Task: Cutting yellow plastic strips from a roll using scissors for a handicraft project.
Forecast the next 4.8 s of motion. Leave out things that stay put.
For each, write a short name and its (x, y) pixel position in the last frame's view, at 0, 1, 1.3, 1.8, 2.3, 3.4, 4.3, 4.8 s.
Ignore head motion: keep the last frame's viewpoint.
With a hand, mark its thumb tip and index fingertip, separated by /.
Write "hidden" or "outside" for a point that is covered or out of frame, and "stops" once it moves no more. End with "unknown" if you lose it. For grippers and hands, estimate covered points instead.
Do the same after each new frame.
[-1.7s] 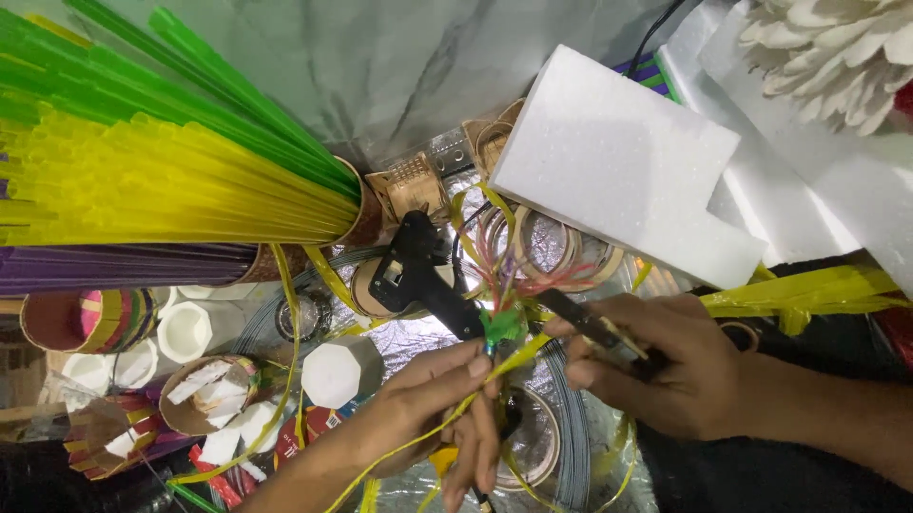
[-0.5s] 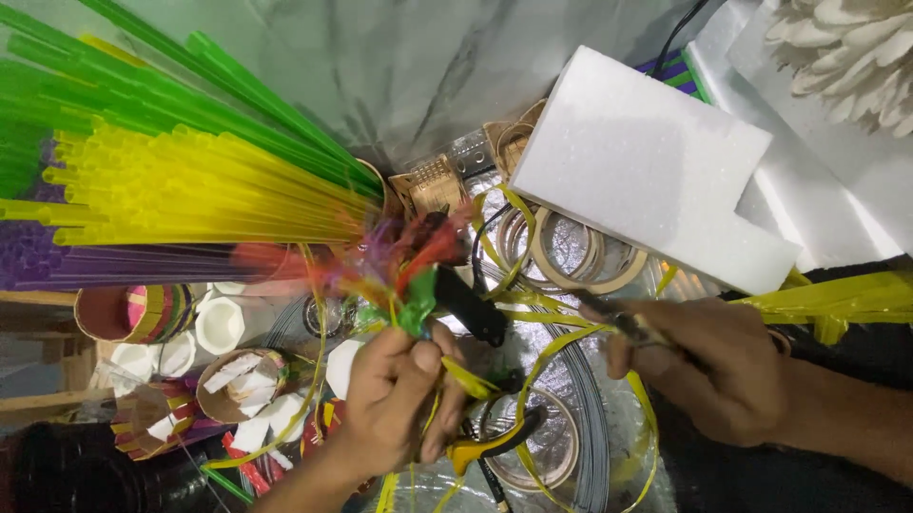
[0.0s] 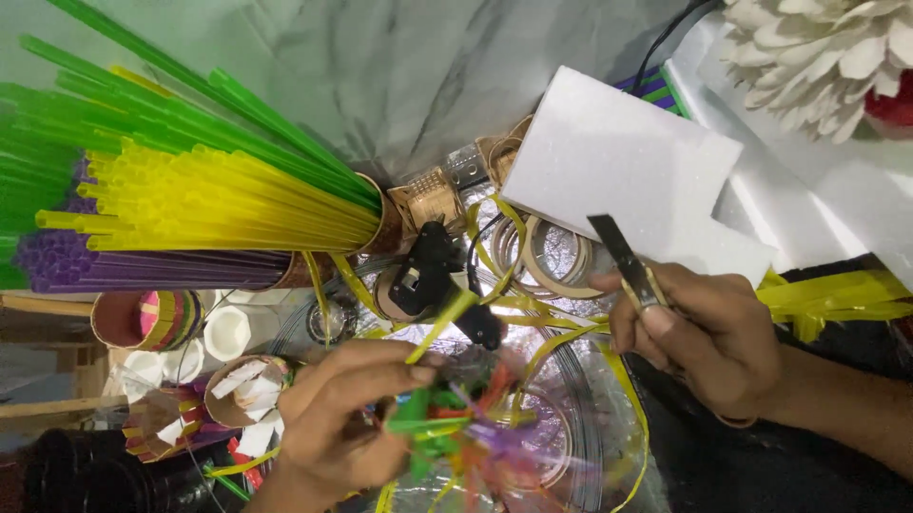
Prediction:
utility knife with cream handle: (642, 285) (588, 351) (578, 349) (587, 369) (583, 344) (578, 361) (572, 361) (568, 361)
multicolored plastic straw flower with green leaves: (456, 425) (511, 297) (452, 282) (457, 302) (504, 322) (471, 293) (476, 292) (480, 290)
thin yellow plastic strip: (435, 333) (471, 320) (448, 337) (460, 353) (514, 369) (476, 338) stops
left hand: (417, 395)/(424, 374) (473, 361)/(460, 320) (452, 349)/(460, 316) (478, 360)/(486, 352) (522, 390)/(530, 384) (481, 355)/(488, 352) (482, 351)/(487, 356) (481, 350)/(491, 348)
right hand: (653, 310)/(600, 275) (608, 378)/(566, 324) (597, 374)/(560, 326) (605, 393)/(578, 335) (578, 374)/(547, 319) (596, 393)/(560, 323) (587, 393)/(547, 329) (589, 394)/(545, 330)

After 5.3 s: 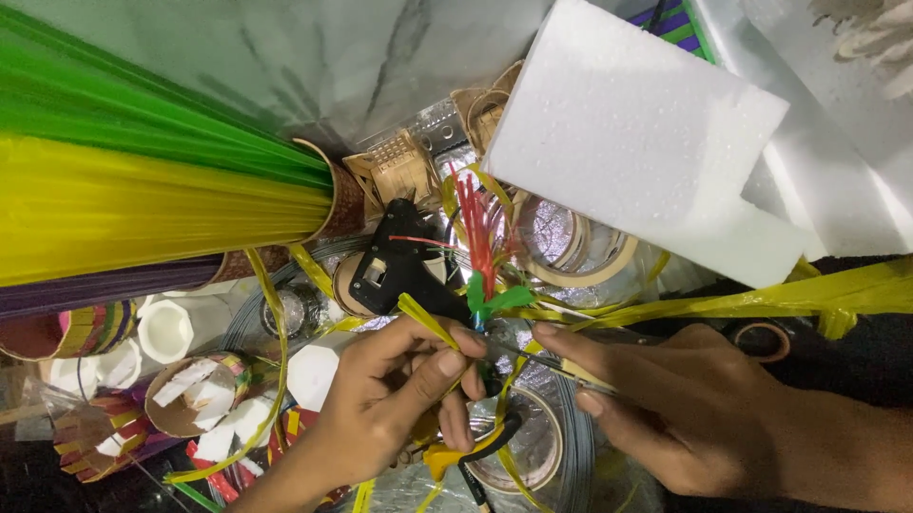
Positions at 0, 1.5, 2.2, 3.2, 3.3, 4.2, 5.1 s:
multicolored plastic straw flower with green leaves: (482, 296) (450, 289) (447, 289) (461, 287) (468, 287) (456, 283) (461, 285)
thin yellow plastic strip: (442, 335) (461, 346) (458, 343) (449, 340) (450, 338) (452, 331) (451, 340)
left hand: (457, 359)/(477, 352) (465, 358)/(482, 339) (464, 359)/(478, 337) (464, 355)/(485, 337) (462, 352)/(484, 340) (457, 354)/(477, 335) (456, 348)/(474, 330)

